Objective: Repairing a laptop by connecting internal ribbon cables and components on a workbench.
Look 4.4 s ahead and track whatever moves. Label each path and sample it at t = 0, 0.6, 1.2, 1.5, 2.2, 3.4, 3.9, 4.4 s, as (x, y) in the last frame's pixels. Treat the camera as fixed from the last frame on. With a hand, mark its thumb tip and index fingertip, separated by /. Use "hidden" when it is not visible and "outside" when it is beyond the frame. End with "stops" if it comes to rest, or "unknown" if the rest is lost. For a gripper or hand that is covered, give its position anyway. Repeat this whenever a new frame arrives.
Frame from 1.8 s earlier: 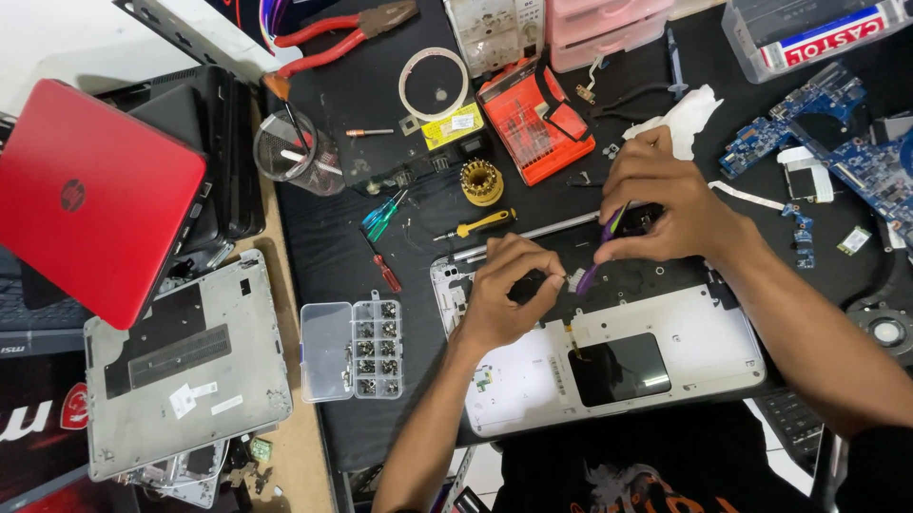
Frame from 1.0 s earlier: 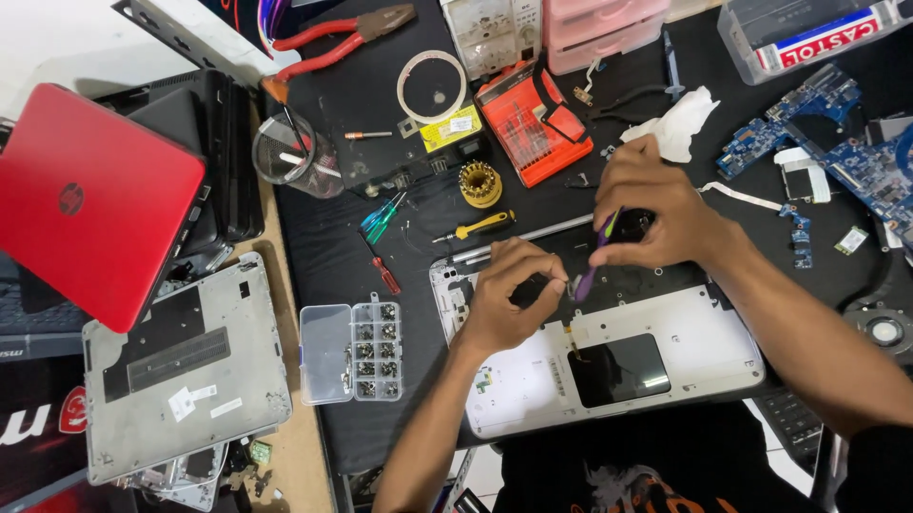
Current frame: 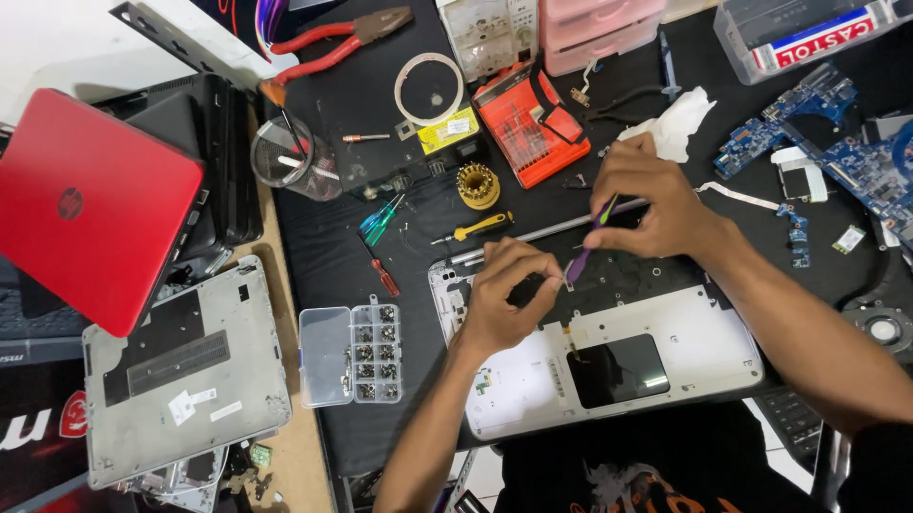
purple toothbrush: (595, 228) (592, 229) (595, 225) (601, 223) (589, 255) (594, 254) (595, 254) (606, 242)
left hand: (559, 274)/(563, 276) (553, 268)/(556, 268) (557, 273)/(561, 275) (561, 275)/(565, 277) (559, 275)/(563, 278) (569, 295)/(573, 293) (567, 298)/(572, 299) (570, 301)/(575, 301)
right hand: (574, 243)/(595, 221) (568, 246)/(589, 226) (571, 240)/(592, 220) (578, 239)/(598, 219) (566, 277)/(582, 250) (572, 282)/(585, 253) (574, 284)/(584, 253) (584, 266)/(596, 239)

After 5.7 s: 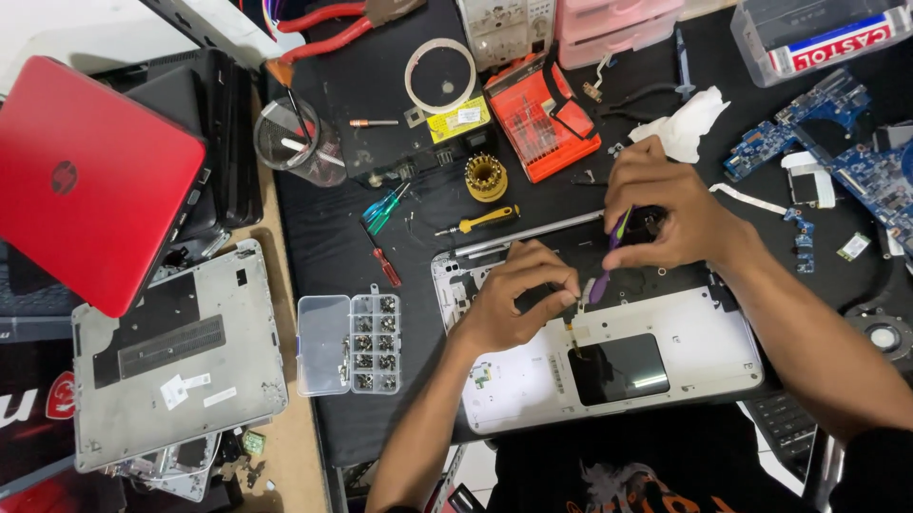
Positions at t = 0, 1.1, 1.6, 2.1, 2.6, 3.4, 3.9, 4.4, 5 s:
purple toothbrush: (616, 239) (609, 229) (599, 230) (599, 232) (610, 220) (606, 220) (608, 218) (596, 225) (596, 222)
left hand: (576, 294)/(581, 294) (562, 265)/(564, 267) (543, 248)/(546, 251) (547, 248)/(550, 252) (542, 243)/(546, 245) stops
right hand: (591, 266)/(607, 239) (584, 251)/(603, 228) (572, 246)/(605, 216) (568, 250)/(604, 221) (584, 229)/(618, 202) (573, 229)/(611, 204) (578, 225)/(617, 201) (565, 238)/(602, 213) (569, 240)/(603, 211)

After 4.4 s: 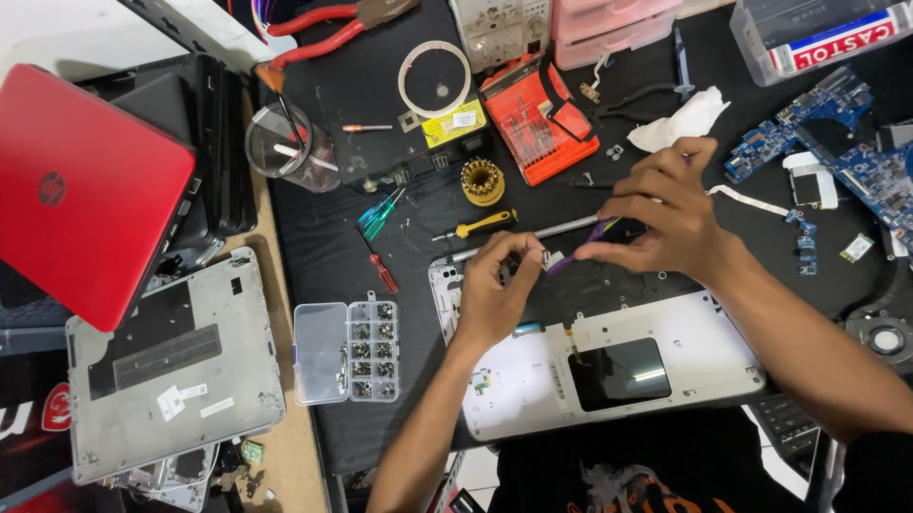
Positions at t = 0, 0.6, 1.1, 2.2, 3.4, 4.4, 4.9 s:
purple toothbrush: (598, 231) (598, 228) (605, 224) (602, 219) (607, 210) (599, 208) (582, 232)
left hand: (537, 250)/(544, 250) (536, 250)/(542, 248) (542, 253)/(545, 252) (553, 257)/(552, 241) (548, 263)/(546, 259) (538, 252)/(524, 256) (542, 261)/(530, 261)
right hand: (567, 244)/(604, 219) (571, 247)/(605, 216) (577, 241)/(610, 209) (575, 227)/(605, 203) (579, 219)/(605, 204) (571, 213)/(609, 196) (548, 244)/(590, 224)

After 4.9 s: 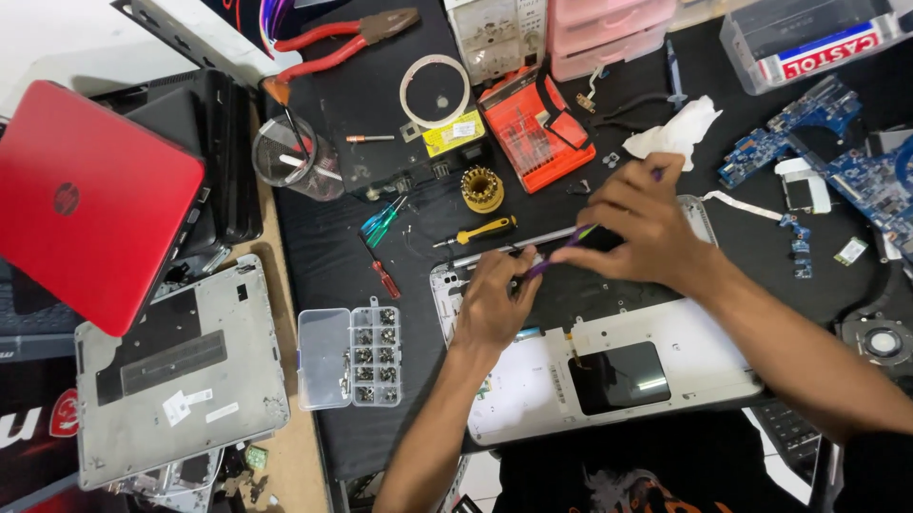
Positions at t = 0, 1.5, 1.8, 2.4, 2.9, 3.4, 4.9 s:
purple toothbrush: (578, 238) (614, 203) (616, 170) (615, 191) (602, 206) (592, 194) (483, 267)
left hand: (540, 267)/(528, 267) (540, 249)/(529, 231) (516, 243)/(511, 231) (492, 236)/(492, 230) (496, 240)/(496, 231) (434, 225)/(428, 218) (451, 245)/(438, 270)
right hand: (545, 250)/(586, 230) (601, 199)/(604, 187) (619, 180)/(620, 164) (612, 201)/(610, 179) (594, 222)/(588, 200) (581, 206)/(585, 186) (521, 259)/(500, 267)

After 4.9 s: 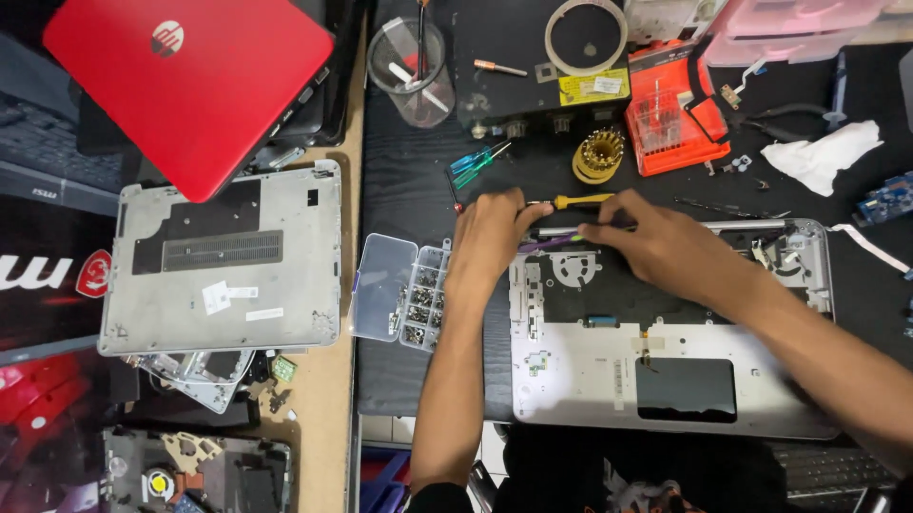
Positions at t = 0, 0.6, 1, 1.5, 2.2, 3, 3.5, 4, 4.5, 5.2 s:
purple toothbrush: (573, 238) (585, 216) (570, 285) (567, 292) (562, 220) (580, 239) (579, 282) (573, 305) (559, 262) (581, 307)
left hand: (549, 207)/(522, 229) (534, 211)/(515, 228) (563, 240)/(525, 227) (550, 243)/(531, 227) (549, 234)/(535, 224) stops
right hand: (617, 240)/(593, 242) (631, 221)/(611, 216) (617, 280)/(596, 288) (604, 279)/(587, 292) (592, 208)/(577, 216) (609, 229)/(598, 239) (600, 268)/(591, 281) (592, 295)/(586, 303) (576, 248)/(575, 259) (600, 308)/(589, 309)

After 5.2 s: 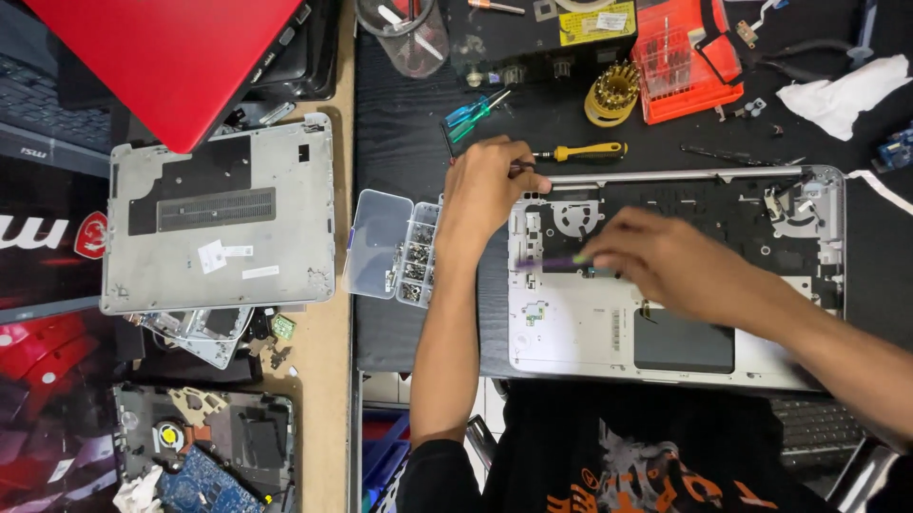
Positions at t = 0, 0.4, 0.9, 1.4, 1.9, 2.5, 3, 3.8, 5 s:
purple toothbrush: (576, 259) (574, 269) (580, 320) (574, 315) (579, 308) (600, 350) (635, 388) (697, 397) (730, 375)
left hand: (546, 185)/(530, 177) (546, 184)/(531, 177) (548, 178)/(530, 175) (553, 178)/(535, 169) (545, 179)/(534, 167) (532, 280)/(537, 248) (536, 292)/(536, 258) (568, 286)/(533, 268) (606, 315)/(635, 305)
right hand: (596, 259)/(585, 261) (591, 291)/(582, 289) (636, 361)/(606, 359) (601, 346)/(575, 329) (608, 326)/(593, 324) (647, 352)/(597, 347) (677, 390)/(632, 389) (729, 396)/(694, 399) (763, 386)/(736, 380)

